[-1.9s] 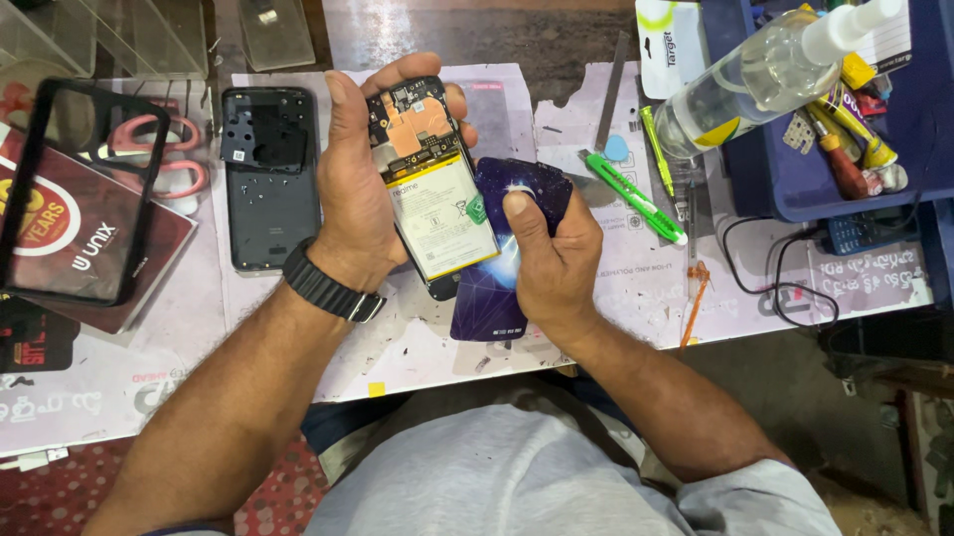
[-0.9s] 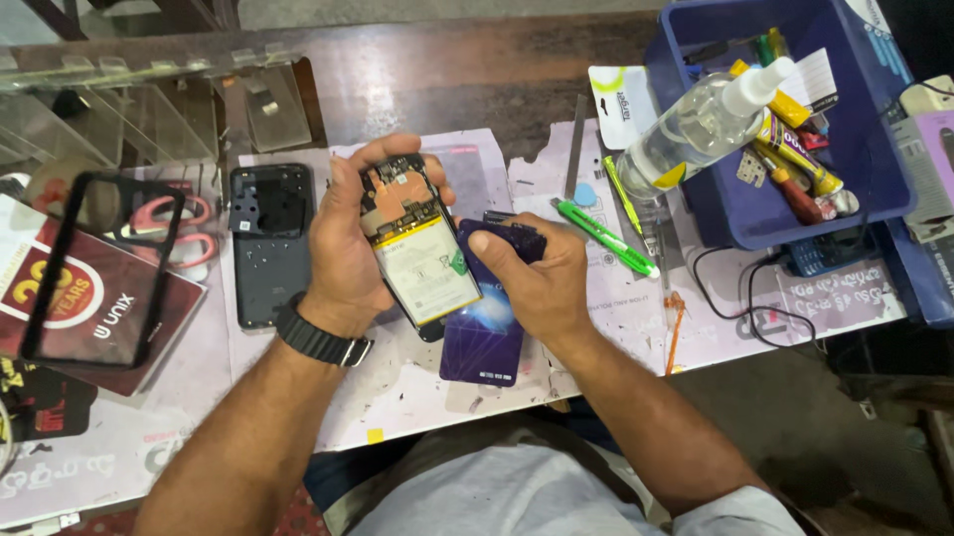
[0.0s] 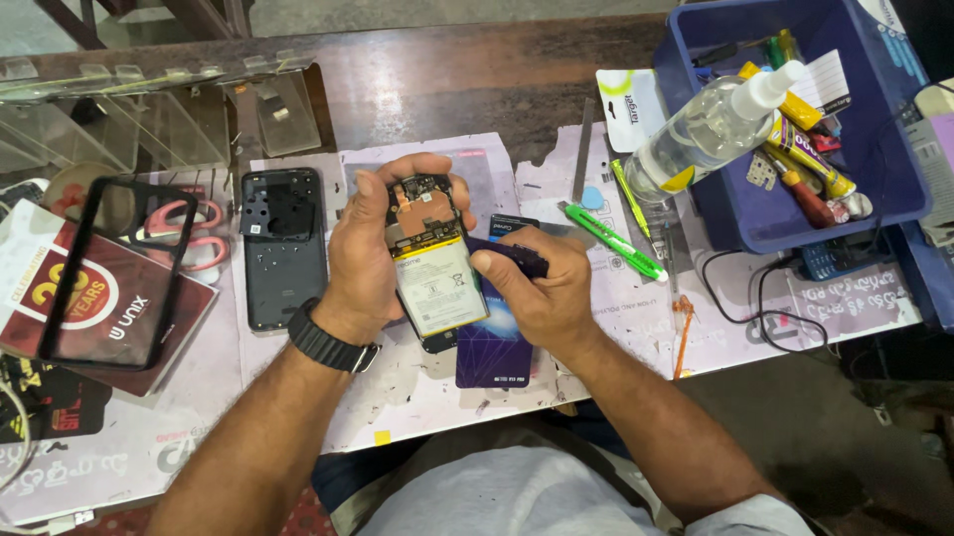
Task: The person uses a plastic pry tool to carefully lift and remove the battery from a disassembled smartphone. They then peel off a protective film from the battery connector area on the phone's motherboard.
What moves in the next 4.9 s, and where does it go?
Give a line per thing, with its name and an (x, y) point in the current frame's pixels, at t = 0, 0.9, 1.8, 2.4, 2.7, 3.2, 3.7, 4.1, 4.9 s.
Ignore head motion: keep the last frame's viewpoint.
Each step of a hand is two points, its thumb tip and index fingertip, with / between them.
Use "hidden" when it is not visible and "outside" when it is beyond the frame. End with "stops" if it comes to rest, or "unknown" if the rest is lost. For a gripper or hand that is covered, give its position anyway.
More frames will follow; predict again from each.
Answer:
opened smartphone with exposed battery: (434, 261) (433, 268) (432, 272) (431, 271) (436, 273) (422, 244) (414, 241) (414, 242) (424, 248)
purple plastic pry card: (496, 313) (495, 313) (497, 320) (501, 316) (505, 314) (504, 271) (488, 273) (484, 269) (491, 284)
left hand: (357, 176)/(441, 168) (364, 185)/(452, 179) (352, 188)/(449, 183) (365, 208)/(449, 179) (390, 202)/(462, 180) (330, 168)/(409, 147) (327, 174)/(405, 145) (329, 180)/(403, 143) (340, 172)/(419, 145)
right hand: (479, 256)/(490, 265) (478, 258)/(487, 266) (483, 263)/(494, 269) (481, 259)/(490, 263) (474, 267)/(484, 268) (499, 268)/(487, 255) (488, 264)/(478, 249) (491, 255)/(485, 247) (491, 245)/(487, 229)

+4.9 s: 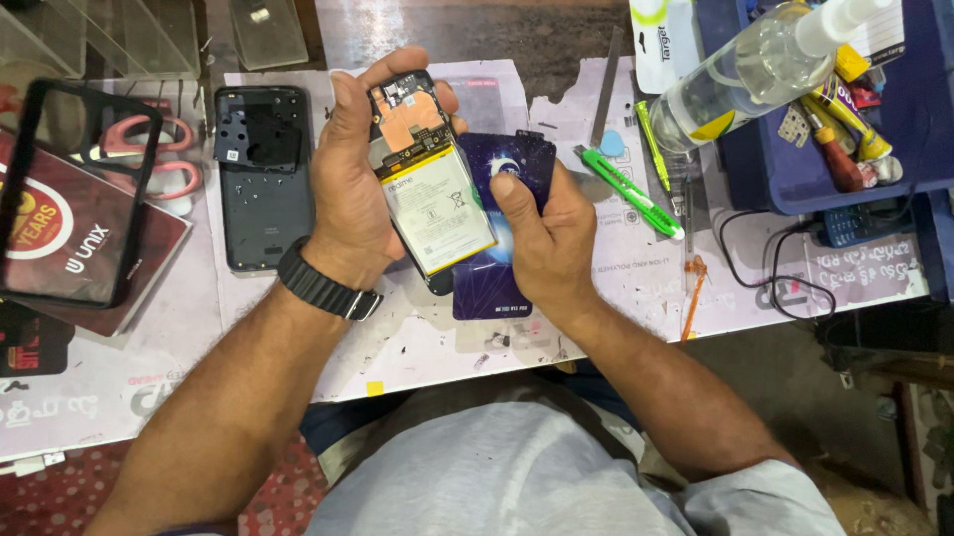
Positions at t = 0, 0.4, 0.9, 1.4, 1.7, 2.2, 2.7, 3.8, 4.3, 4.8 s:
opened smartphone with exposed battery: (426, 179) (437, 183) (427, 176) (435, 187) (438, 188) (439, 188) (437, 186) (406, 163) (401, 162) (400, 158)
purple plastic pry card: (498, 226) (497, 227) (492, 224) (492, 241) (485, 241) (490, 243) (491, 242) (484, 200) stops
left hand: (329, 73)/(423, 52) (357, 84)/(430, 60) (334, 81)/(424, 65) (355, 97)/(448, 73) (374, 99)/(462, 83) (378, 121)/(464, 89) (373, 127)/(460, 83) (299, 71)/(381, 30) (302, 75)/(375, 34) (301, 77)/(372, 32)
right hand: (502, 180)/(496, 163) (502, 185)/(499, 172) (500, 181)/(496, 170) (495, 179)/(508, 168) (495, 186)/(504, 176) (495, 187)/(505, 176) (497, 185)/(506, 171) (492, 228)/(489, 202) (481, 229)/(483, 204) (472, 231)/(481, 201)

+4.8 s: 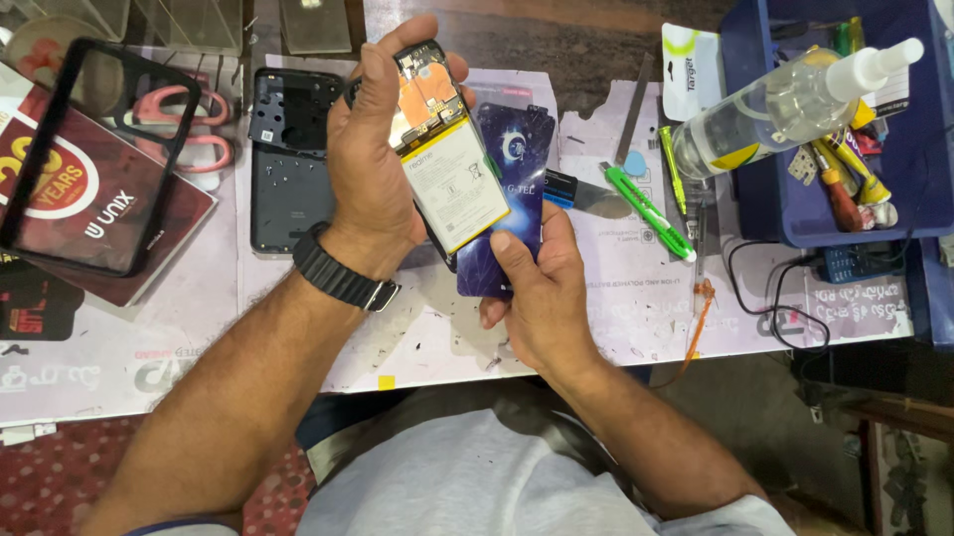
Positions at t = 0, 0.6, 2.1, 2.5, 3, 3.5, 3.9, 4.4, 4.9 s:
opened smartphone with exposed battery: (443, 153) (441, 147) (489, 182) (483, 189) (488, 192) stops
purple plastic pry card: (507, 199) (502, 199) (532, 261) (527, 263) (523, 261) (521, 262) (520, 252) (526, 257) (525, 263)
left hand: (362, 64)/(428, 27) (361, 58)/(421, 27) (404, 92)/(495, 68) (390, 77)/(505, 82) (398, 92)/(518, 92) (436, 119)/(536, 110) (427, 116)/(527, 101) (426, 115)/(525, 103) (420, 101)/(525, 100)
right hand: (500, 232)/(508, 204) (496, 230)/(505, 202) (549, 184)/(559, 190) (541, 182)/(552, 189) (540, 196)/(553, 186) (540, 218)/(543, 201) (536, 200)/(545, 192) stops

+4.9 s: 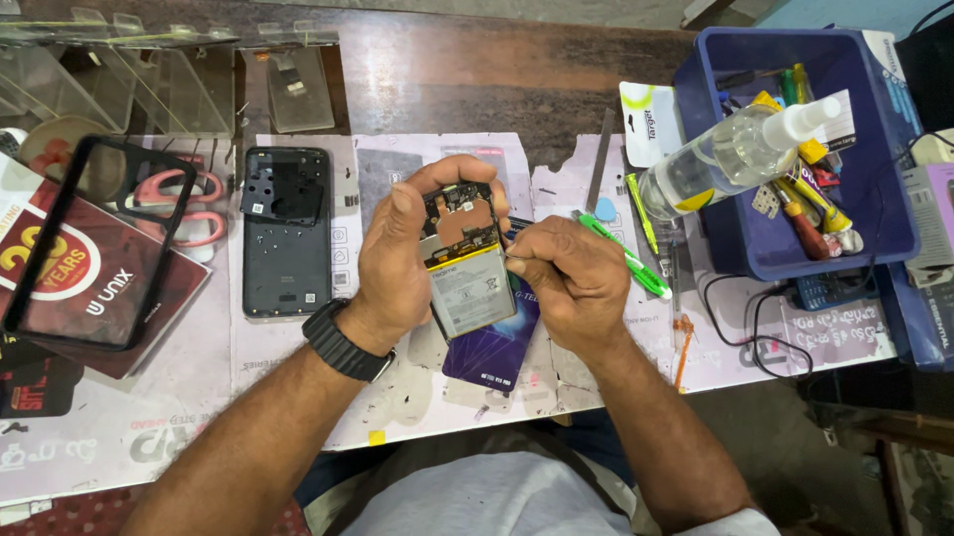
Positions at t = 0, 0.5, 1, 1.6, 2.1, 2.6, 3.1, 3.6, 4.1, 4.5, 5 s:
opened smartphone with exposed battery: (465, 262) (459, 258) (454, 245) (427, 227) (432, 229) (432, 234) (453, 248) (456, 253) stops
purple plastic pry card: (501, 317) (497, 316) (505, 287) (487, 262) (488, 263) (491, 277) (494, 296) (490, 306) stops
left hand: (392, 190)/(488, 177) (389, 190)/(483, 172) (368, 170)/(455, 148) (329, 161)/(408, 134) (344, 161)/(415, 138) (340, 157)/(433, 134) (387, 188)/(474, 156) (380, 189)/(478, 168) (390, 201)/(479, 176) (392, 200)/(478, 170) (393, 194)/(481, 168)
right hand: (506, 256)/(515, 251) (509, 261)/(516, 244) (512, 266)/(511, 234) (494, 294)/(490, 264) (484, 294)/(483, 261) (497, 280)/(495, 276) (512, 262)/(512, 236) (512, 259)/(511, 244) (513, 261)/(511, 246) (510, 257)/(514, 243) (513, 257)/(519, 245)

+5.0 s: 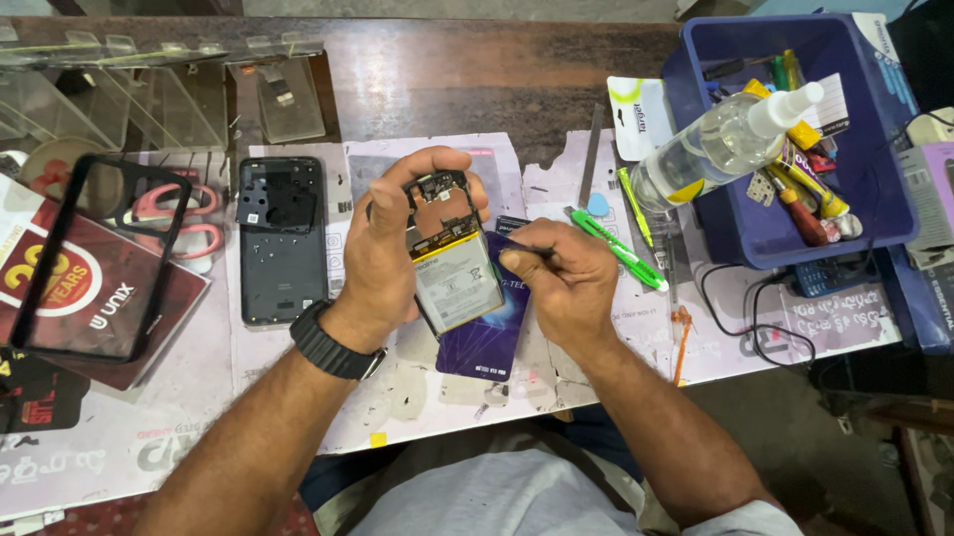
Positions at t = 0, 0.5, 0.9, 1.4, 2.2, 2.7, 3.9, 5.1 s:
left hand: (374, 197)/(466, 168) (359, 190)/(458, 162) (358, 188)/(452, 157) (378, 192)/(462, 168) (405, 197)/(480, 165) (409, 200)/(478, 174) (386, 190)/(474, 169) (384, 187)/(473, 177)
right hand: (506, 255)/(512, 243) (502, 246)/(513, 224) (491, 264)/(501, 247) (479, 274)/(492, 254) (501, 253)/(497, 226) (502, 252)/(505, 237) (494, 254)/(494, 238) (496, 261)/(497, 246)

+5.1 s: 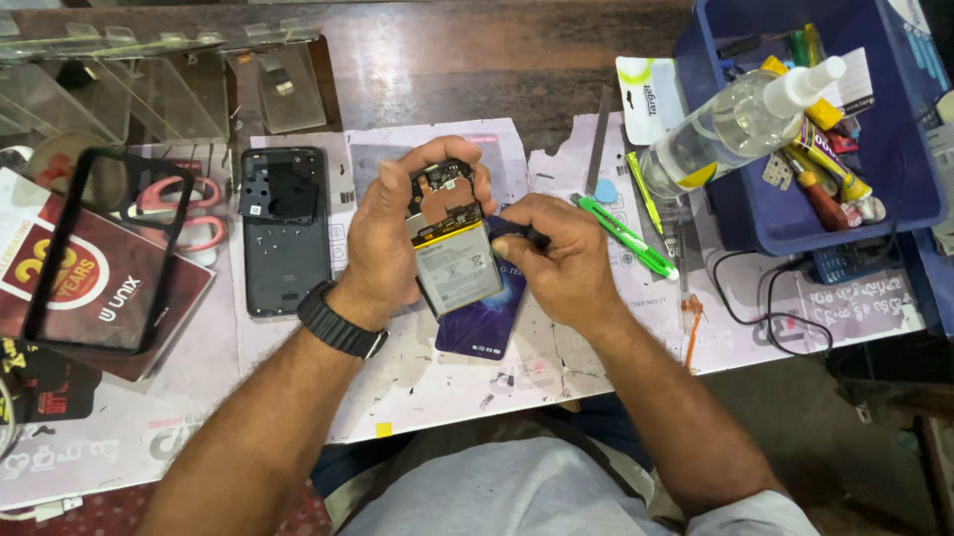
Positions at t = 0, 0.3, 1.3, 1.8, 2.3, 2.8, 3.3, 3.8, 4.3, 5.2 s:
left hand: (381, 169)/(474, 159) (382, 171)/(474, 159) (376, 160)/(465, 148) (386, 164)/(468, 148) (394, 169)/(474, 154) (397, 175)/(478, 157) (392, 174)/(475, 154) (400, 181)/(476, 163) (395, 158)/(456, 140) (377, 140)/(455, 135)
right hand: (499, 246)/(500, 230) (502, 242)/(504, 232) (502, 267)/(503, 234) (473, 273)/(491, 235) (471, 277)/(489, 244) (472, 279)/(489, 242) (470, 288)/(490, 227) (452, 288)/(496, 231) (441, 287)/(485, 260) (511, 265)/(496, 220)

